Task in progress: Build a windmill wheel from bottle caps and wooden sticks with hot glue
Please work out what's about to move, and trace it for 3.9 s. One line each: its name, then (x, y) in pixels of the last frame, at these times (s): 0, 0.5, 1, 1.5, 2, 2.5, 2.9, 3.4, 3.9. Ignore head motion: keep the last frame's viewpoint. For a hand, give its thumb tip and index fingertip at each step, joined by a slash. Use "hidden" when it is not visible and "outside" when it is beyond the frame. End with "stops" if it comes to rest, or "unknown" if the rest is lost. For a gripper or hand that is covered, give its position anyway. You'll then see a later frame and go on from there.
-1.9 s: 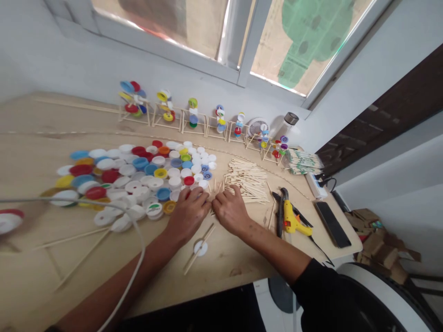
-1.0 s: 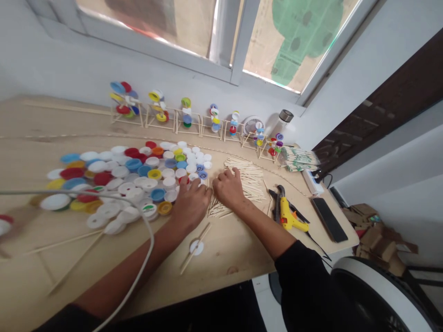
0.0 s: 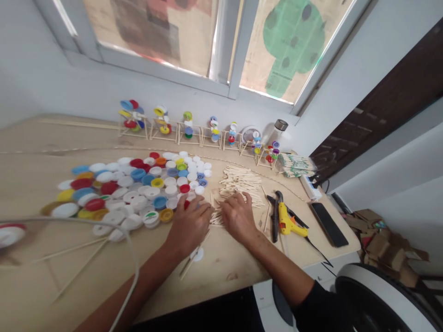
left hand: (207, 216)/(215, 215) (207, 207)/(218, 206) (223, 206)/(223, 207) (225, 205)/(221, 212) (230, 194)/(230, 197) (209, 215)/(211, 219) (208, 218)/(208, 224) (207, 221)/(207, 225) (207, 221)/(208, 226)
right hand: (223, 209)/(222, 212) (246, 207)/(242, 206) (243, 202)/(242, 202) (243, 201)/(242, 202) (244, 203)/(242, 198) (240, 202)/(240, 201) (243, 193)/(242, 192) (242, 197)/(242, 196) (238, 190)/(238, 192)

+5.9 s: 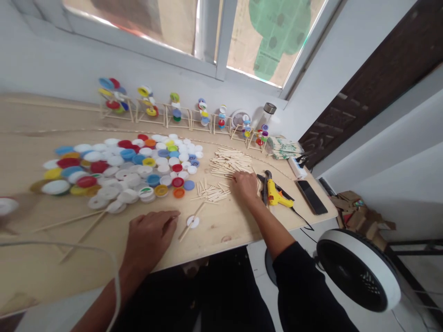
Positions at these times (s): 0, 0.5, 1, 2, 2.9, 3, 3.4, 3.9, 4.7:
short wooden stick: hidden hidden hidden hidden (177, 210) (176, 217) (180, 220) stops
short wooden stick: hidden hidden hidden hidden (210, 206) (210, 212) (203, 220) stops
left hand: (174, 218)/(179, 218) (172, 218)/(178, 215) (173, 219)/(179, 216) (191, 201)/(195, 202) (173, 217)/(178, 210) (172, 221)/(181, 213) (172, 224)/(181, 222) stops
right hand: (236, 179)/(234, 182) (237, 180)/(238, 178) (233, 179)/(232, 180) (216, 203)/(216, 205) (217, 207)/(216, 210) (217, 213)/(217, 217) (204, 221)/(202, 224) (204, 222)/(201, 224) (210, 220)/(194, 219)

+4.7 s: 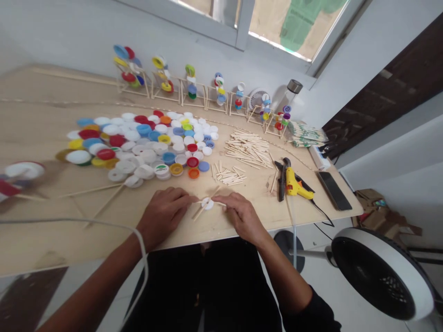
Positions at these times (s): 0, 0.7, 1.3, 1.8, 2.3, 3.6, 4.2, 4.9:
short wooden stick: (197, 201) (197, 200) (197, 201) (195, 200) (205, 195) (201, 210) (195, 203) (188, 209)
short wooden stick: (220, 204) (232, 193) (230, 198) (220, 203) (219, 203) (216, 208) (218, 204) (226, 206)
left hand: (188, 204)/(196, 204) (187, 204)/(197, 203) (187, 204)/(196, 203) (187, 204)/(195, 202) (200, 199)/(203, 199) (194, 216)/(204, 209) (187, 210)/(190, 208) (181, 219)/(185, 211)
right hand: (226, 204)/(209, 201) (232, 197)/(227, 188) (225, 201)/(227, 202) (221, 205)/(216, 207) (220, 205)/(216, 207) (218, 208)/(215, 210) (224, 204)/(221, 206) (303, 194)/(298, 181)

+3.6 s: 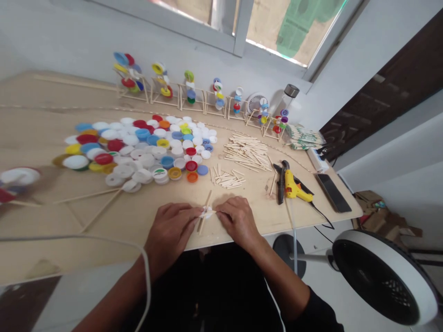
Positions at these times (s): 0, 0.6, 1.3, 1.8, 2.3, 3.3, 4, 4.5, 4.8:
yellow hot glue gun: (293, 187) (293, 187) (290, 186) (294, 182) (247, 213) (221, 221) (234, 211) (269, 192) (268, 192)
short wooden stick: (200, 215) (194, 208) (187, 214) (190, 209) (190, 206) (189, 206) (188, 208) (191, 212) (191, 213)
short wooden stick: (215, 212) (217, 208) (226, 209) stops
left hand: (193, 221)/(203, 213) (186, 214)/(188, 213) (179, 224)/(184, 216) (185, 216)/(187, 213) (186, 211)/(189, 209) (187, 212)/(189, 211) (185, 214)/(188, 213) (184, 218)/(187, 217) (185, 217)/(188, 219)
right hand: (217, 213)/(214, 214) (223, 208)/(220, 210) (302, 196)/(297, 184) (297, 192)/(296, 184) (241, 224)/(238, 222) (218, 227)/(226, 231) (231, 216)/(237, 220) (261, 196)/(260, 198) (260, 198)/(259, 200)

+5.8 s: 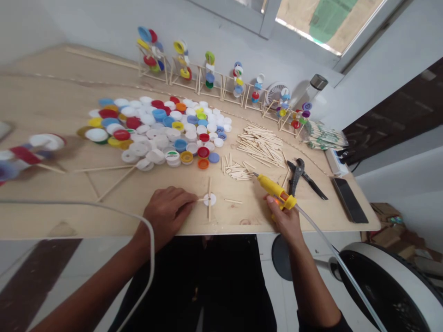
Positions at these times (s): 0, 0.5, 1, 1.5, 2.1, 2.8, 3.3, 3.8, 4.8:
yellow hot glue gun: (277, 192) (276, 191) (276, 193) (276, 192) (278, 194) (277, 194) (279, 190) (280, 196) (266, 210)
short wooden stick: (233, 201) (233, 201) (233, 201) (233, 201) (233, 201) (233, 201) (233, 201) (235, 202) (201, 190)
left hand: (194, 203)/(197, 205) (194, 203)/(197, 206) (194, 212)/(205, 200) (199, 214)/(211, 202) (193, 212)/(206, 197) (188, 195)/(194, 198) (184, 210)/(191, 204) (232, 202)/(235, 207) (200, 191)/(196, 190)
right hand: (267, 197)/(266, 198) (267, 197)/(266, 198) (267, 197)/(267, 199) (267, 197)/(265, 199) (267, 197)/(265, 198) (267, 199)/(265, 198) (270, 197)/(272, 198) (270, 201)/(272, 204) (252, 217)/(249, 218)

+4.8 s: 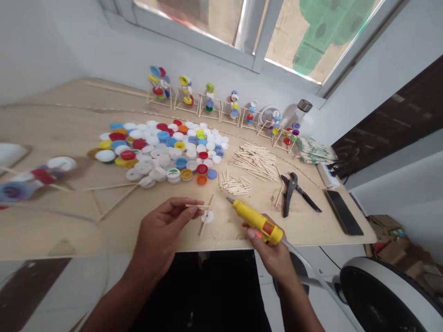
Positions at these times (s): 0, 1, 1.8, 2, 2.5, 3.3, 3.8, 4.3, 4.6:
yellow hot glue gun: (258, 221) (230, 229) (230, 227) (234, 227) (298, 200) (299, 195) stops
short wooden stick: (199, 206) (198, 210) (198, 208) (198, 207) (194, 208) (200, 214) (211, 217) (231, 214) (219, 214)
left hand: (199, 206)/(194, 205) (192, 215)/(189, 213) (189, 212)/(185, 213) (188, 212)/(184, 213) (191, 210)/(187, 213) (196, 219)/(195, 220) (200, 227)/(203, 224) (187, 226)/(189, 218) (195, 218)/(203, 216)
right hand: (247, 230)/(244, 231) (225, 238)/(236, 247) (226, 233)/(236, 244) (228, 234)/(237, 244) (292, 207)/(291, 206) (308, 207)/(306, 193) (211, 226)/(211, 223) (223, 217)/(226, 222) (223, 219)/(220, 222)

